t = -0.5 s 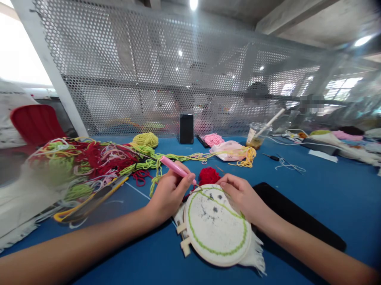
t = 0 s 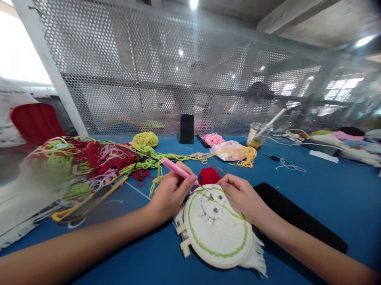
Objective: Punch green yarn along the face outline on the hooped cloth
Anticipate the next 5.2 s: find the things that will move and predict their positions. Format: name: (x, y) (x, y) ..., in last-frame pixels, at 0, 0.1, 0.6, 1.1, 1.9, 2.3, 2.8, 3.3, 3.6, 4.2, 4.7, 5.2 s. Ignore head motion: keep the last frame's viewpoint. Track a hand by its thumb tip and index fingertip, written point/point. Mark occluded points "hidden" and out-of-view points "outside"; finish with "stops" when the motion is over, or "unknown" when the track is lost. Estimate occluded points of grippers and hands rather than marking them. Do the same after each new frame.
pink punch needle: (179, 170) (179, 171) (183, 170) (178, 169) (189, 176) (179, 171) (182, 173) (185, 173) (180, 173) (181, 173) (193, 179) (184, 170)
embroidery hoop with white cloth: (218, 226) (218, 225) (216, 228) (217, 227) (215, 230) (217, 230) (217, 230) (216, 233) (216, 233) (216, 233) (215, 233) (211, 219)
left hand: (194, 175)/(194, 182) (195, 176)/(195, 183) (198, 179)/(198, 187) (193, 174)/(195, 182) (204, 185)/(203, 191) (194, 177)/(196, 184) (198, 180)/(199, 188) (201, 181)/(201, 190) (195, 178)/(197, 186) (199, 181)/(201, 188) (207, 189)/(207, 194) (199, 178)/(199, 184)

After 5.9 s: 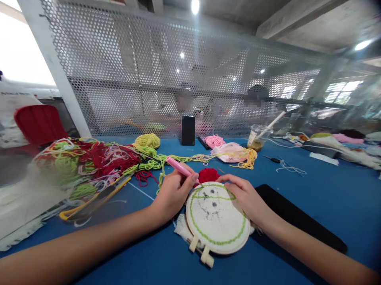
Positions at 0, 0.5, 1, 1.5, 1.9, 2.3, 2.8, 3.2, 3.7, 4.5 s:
pink punch needle: (182, 169) (180, 170) (183, 171) (182, 171) (181, 171) (189, 172) (181, 171) (183, 173) (193, 178) (182, 174)
embroidery hoop with white cloth: (218, 218) (218, 218) (218, 218) (217, 222) (217, 222) (215, 225) (215, 226) stops
left hand: (195, 174)/(194, 181) (194, 174)/(194, 181) (199, 178)/(199, 184) (197, 176)/(198, 184) (196, 175)/(197, 182) (204, 182)/(204, 189) (195, 175)/(197, 184) (197, 178)/(199, 186) (207, 187)/(206, 192) (197, 180)/(200, 186)
right hand: (226, 183)/(216, 185) (226, 184)/(217, 186) (225, 184)/(216, 187) (224, 185)/(213, 187) (225, 186)/(213, 188) (224, 186)/(214, 190) stops

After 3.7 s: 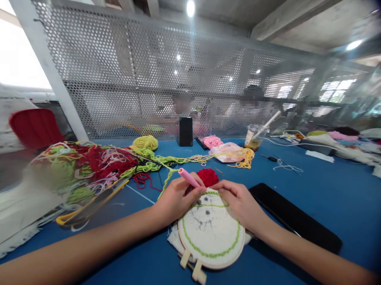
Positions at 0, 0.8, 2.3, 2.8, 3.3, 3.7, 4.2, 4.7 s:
pink punch needle: (190, 179) (179, 176) (180, 175) (183, 176) (188, 175) (184, 172) (189, 174) (192, 181)
embroidery hoop with white cloth: (211, 228) (213, 228) (213, 234) (213, 234) (209, 221) (215, 208) (214, 212) (213, 214)
green yarn strand: (161, 162) (161, 162) (161, 162) (161, 162) (161, 162) (161, 162) (161, 162) (144, 162)
left hand: (204, 187)/(204, 193) (195, 181)/(197, 187) (196, 180)/(198, 188) (200, 185)/(201, 191) (202, 182)/(203, 189) (197, 176)/(199, 183) (199, 181)/(200, 187) (197, 182)/(197, 190)
right hand: (220, 189)/(210, 195) (220, 187)/(210, 193) (220, 190)/(212, 198) (220, 190)/(212, 197) (223, 177)/(219, 180) (222, 178)/(214, 181) (207, 172)/(199, 165) (150, 160)/(153, 167)

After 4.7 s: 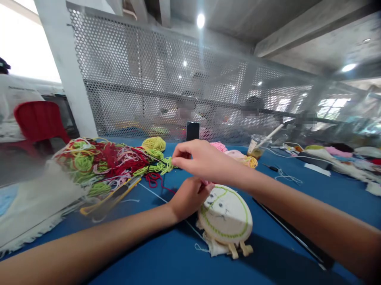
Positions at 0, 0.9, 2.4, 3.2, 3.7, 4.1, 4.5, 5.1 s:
pink punch needle: (205, 183) (205, 181) (192, 172) (193, 175) (200, 182) (203, 182) (200, 176) (189, 171)
green yarn strand: (171, 162) hidden (186, 160) stops
left hand: (210, 184)/(210, 191) (212, 186)/(211, 192) (205, 177)/(205, 184) (207, 180)/(207, 185) (214, 187)/(214, 192) (215, 187)/(215, 191) (214, 184)/(213, 191) (204, 175)/(206, 182)

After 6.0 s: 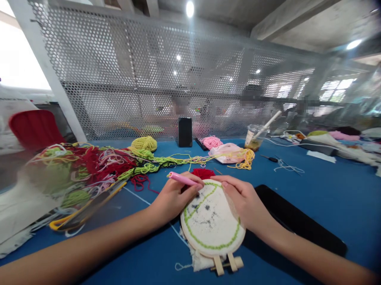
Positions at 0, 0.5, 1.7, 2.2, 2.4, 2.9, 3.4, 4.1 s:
pink punch needle: (184, 180) (169, 175) (171, 173) (174, 175) stops
embroidery hoop with white cloth: (213, 218) (213, 218) (211, 220) (212, 220) (212, 221) (211, 223) (212, 223) (209, 225)
left hand: (201, 185)/(204, 188) (188, 177)/(193, 185) (189, 177)/(192, 183) (192, 180)/(194, 183) (195, 182)/(198, 185) (192, 178)/(195, 185) (191, 179)/(195, 187) (193, 181)/(196, 188)
right hand: (222, 181)/(209, 180) (221, 182)/(209, 180) (221, 183)/(207, 182) (220, 183)/(207, 183) (220, 184)/(208, 182) (218, 184)/(206, 183) (218, 184)/(206, 184) (217, 185)/(204, 187)

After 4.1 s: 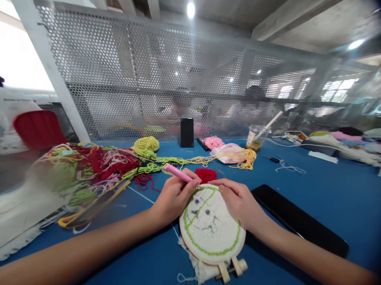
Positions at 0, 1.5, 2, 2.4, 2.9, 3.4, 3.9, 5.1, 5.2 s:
pink punch needle: (180, 174) (176, 175) (178, 175) (195, 187) (178, 174) (180, 178) (180, 178) (178, 176) (178, 176)
embroidery hoop with white cloth: (213, 223) (211, 225) (211, 226) (210, 231) (210, 229) stops
left hand: (197, 180)/(199, 188) (194, 180)/(198, 187) (197, 181)/(200, 187) (209, 195)/(211, 198) (195, 181)/(198, 187) (198, 183)/(199, 190) (199, 184)/(200, 190) (196, 181)/(197, 191) (197, 181)/(197, 191)
right hand: (220, 184)/(207, 186) (220, 186)/(205, 186) (219, 187)/(205, 186) (217, 189)/(204, 189) (217, 188)/(204, 191) (218, 187)/(206, 192) (219, 187)/(208, 191) (220, 188)/(216, 192) (219, 188)/(215, 192)

